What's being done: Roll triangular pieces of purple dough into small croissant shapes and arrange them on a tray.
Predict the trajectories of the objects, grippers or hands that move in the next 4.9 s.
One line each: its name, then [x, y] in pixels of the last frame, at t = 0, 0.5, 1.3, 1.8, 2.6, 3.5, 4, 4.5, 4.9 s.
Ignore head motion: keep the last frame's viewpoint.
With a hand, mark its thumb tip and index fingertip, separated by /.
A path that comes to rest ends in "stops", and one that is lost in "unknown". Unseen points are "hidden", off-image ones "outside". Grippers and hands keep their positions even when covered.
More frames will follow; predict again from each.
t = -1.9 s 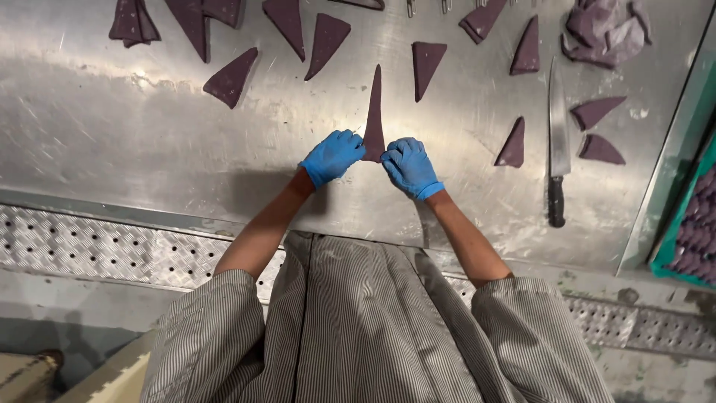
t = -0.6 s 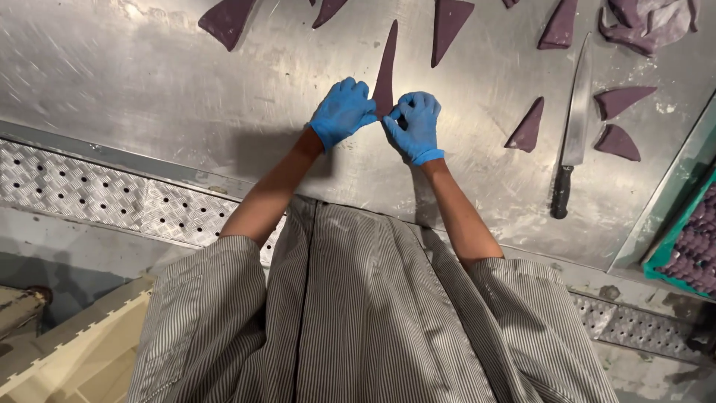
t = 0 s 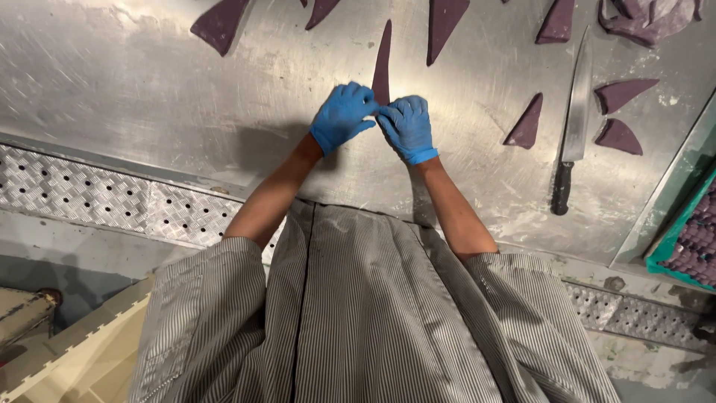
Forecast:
purple dough piece: [381, 84] [381, 85] [383, 85] [395, 88] [554, 209] [699, 298] outside outside outside
left hand: [374, 124]/[373, 110] [381, 113]/[375, 104] [380, 112]/[392, 76] [381, 82]/[396, 79] [548, 206]/[549, 199] [682, 287]/[685, 286] outside [692, 98]/[690, 98] [569, 137]/[563, 130]
right hand: [377, 120]/[383, 111] [380, 116]/[382, 101] [380, 104]/[386, 89] [403, 96]/[418, 52] [557, 225]/[577, 200] [693, 304]/[707, 288] outside outside outside

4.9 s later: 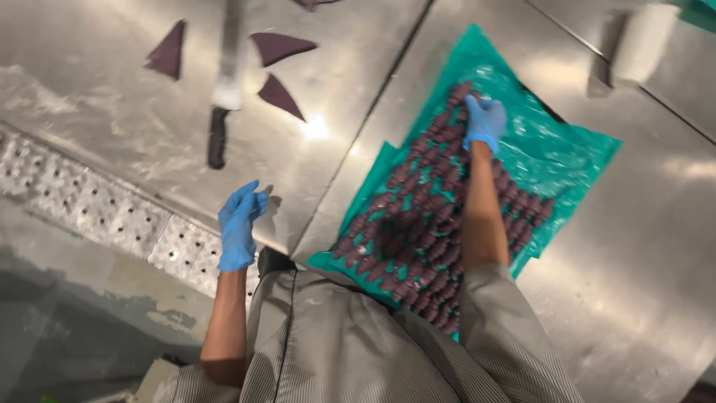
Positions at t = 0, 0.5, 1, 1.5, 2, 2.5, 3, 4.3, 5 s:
purple dough piece: [470, 106] [497, 128] [497, 128] [497, 128] hidden hidden hidden hidden hidden
purple dough piece: [280, 47] [332, 86] [314, 105] [164, 241] [100, 268] [85, 251] [85, 250] [105, 223] [93, 191]
purple dough triangle: [280, 46] [332, 85] [314, 103] [160, 243] [94, 270] [228, 259] [212, 223] stops
left hand: [248, 196]/[254, 187] [325, 98]/[314, 67] [323, 118]/[320, 108] [191, 244]/[205, 236] [106, 264]/[123, 258] [67, 245]/[79, 242] [79, 246]/[92, 233] [135, 280]/[126, 237] [134, 282]/[128, 236]
right hand: [468, 98]/[483, 107] [458, 211]/[458, 217] [340, 232]/[350, 223] [197, 249]/[203, 236] [141, 263]/[148, 253] [280, 259]/[276, 260] [157, 236]/[159, 227] [106, 209]/[106, 206] [99, 127]/[95, 125]

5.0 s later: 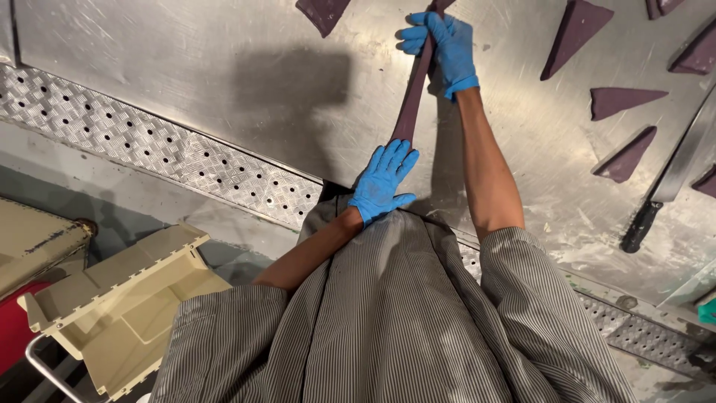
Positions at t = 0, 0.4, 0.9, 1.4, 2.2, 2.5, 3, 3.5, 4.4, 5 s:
purple dough piece: [414, 95] [414, 95] [413, 123] [404, 127] [404, 125] [402, 121] [404, 119] [405, 115] [407, 111] [411, 99]
left hand: [417, 198]/[415, 150] [419, 199]/[418, 150] [388, 169]/[391, 141] [373, 162]/[379, 153] [389, 149]/[386, 136] [380, 158]/[384, 148] [392, 156]/[383, 149] [390, 155]/[392, 144] [402, 137]/[402, 125] [408, 108]/[419, 87]
right hand: [430, 15]/[412, 17] outside/[419, 2] [412, 154]/[424, 140] [412, 167]/[411, 159] [408, 153]/[411, 145] [406, 164]/[406, 149] [398, 157]/[411, 152] [400, 155]/[403, 145] [402, 139]/[408, 126] [408, 117]/[415, 100]

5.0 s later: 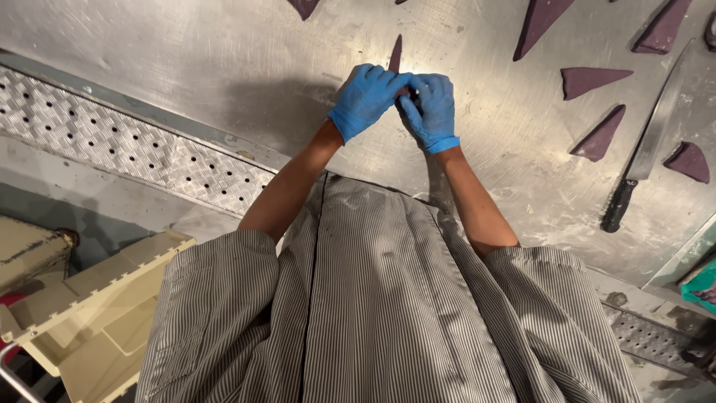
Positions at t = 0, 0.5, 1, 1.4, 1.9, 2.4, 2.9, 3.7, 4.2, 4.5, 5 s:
purple dough piece: [401, 83] [417, 93] [440, 109] [456, 136] [494, 161] [591, 213] [685, 203] outside outside outside hidden
purple dough piece: [688, 162] [688, 162] [688, 162] [688, 162] [688, 162] [688, 162] [688, 162] [688, 162] outside outside [647, 252]
purple dough triangle: [688, 161] [688, 161] [688, 161] [688, 161] [688, 161] [688, 161] [688, 161] [688, 161] [715, 153] outside [553, 182]
left hand: [398, 93]/[407, 71] [400, 93]/[414, 89] [432, 117]/[444, 104] [450, 140]/[466, 126] [486, 160]/[502, 150] [599, 214]/[599, 208] [686, 194]/[683, 179] [558, 115]/[566, 94] [565, 119]/[566, 105] [577, 137]/[573, 108] [496, 155]/[504, 129]
right hand: [399, 100]/[405, 82] [430, 96]/[440, 51] [450, 120]/[467, 72] [472, 151]/[498, 112] [509, 176]/[541, 146] [607, 230]/[628, 209] [705, 218]/[703, 200] outside outside [578, 155]/[608, 134] [508, 155]/[506, 148]

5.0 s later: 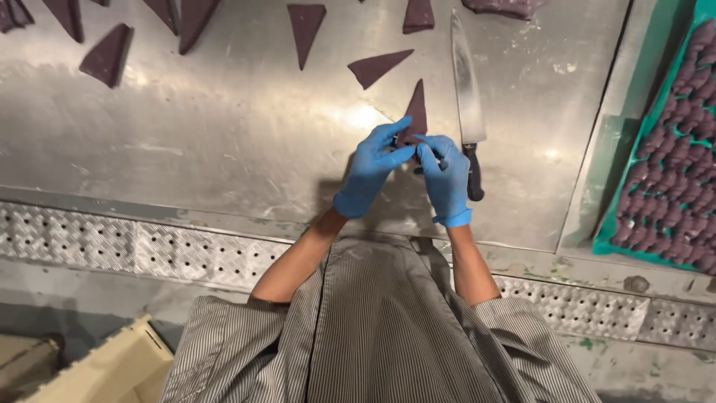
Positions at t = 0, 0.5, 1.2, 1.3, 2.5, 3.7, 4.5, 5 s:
purple dough piece: [407, 140] [352, 132] [315, 137] [311, 149] [269, 143] [256, 126] [264, 139] [254, 138]
purple dough triangle: [411, 137] [492, 78] [455, 65] stops
left hand: [406, 148]/[406, 119] [334, 146]/[339, 125] [315, 147]/[323, 133] [311, 163]/[317, 150] [323, 209]/[301, 169] [299, 196]/[283, 159] [275, 176]/[276, 172] [275, 178]/[270, 166]
right hand: [419, 145]/[416, 138] [521, 82]/[507, 95] [359, 128]/[335, 143] [342, 137]/[329, 142] [283, 133]/[278, 132] [280, 97]/[282, 86] [301, 175]/[299, 167] [301, 174]/[297, 165]

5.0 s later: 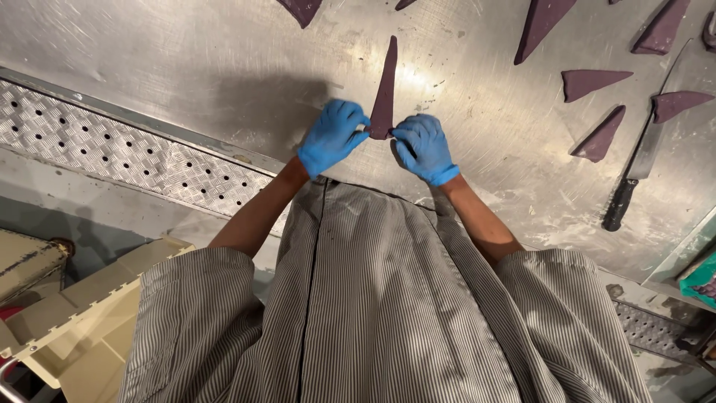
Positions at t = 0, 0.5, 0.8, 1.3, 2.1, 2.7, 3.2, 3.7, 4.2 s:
purple dough piece: [383, 101] [387, 104] [386, 93] [386, 93] [384, 91] [387, 92] [418, 102] [538, 230] [614, 356]
left hand: [366, 139]/[365, 126] [374, 147]/[367, 136] [378, 131]/[370, 117] [375, 130]/[375, 125] [378, 127]/[379, 114] [383, 121]/[395, 92] [406, 97]/[416, 91] [519, 218]/[524, 219] [605, 348]/[602, 339]
right hand: [394, 143]/[394, 132] [383, 147]/[394, 138] [382, 131]/[396, 123] [390, 133]/[392, 124] [383, 126]/[386, 111] [384, 117]/[391, 102] [422, 111]/[452, 71] [546, 244]/[582, 215] [628, 374]/[652, 354]

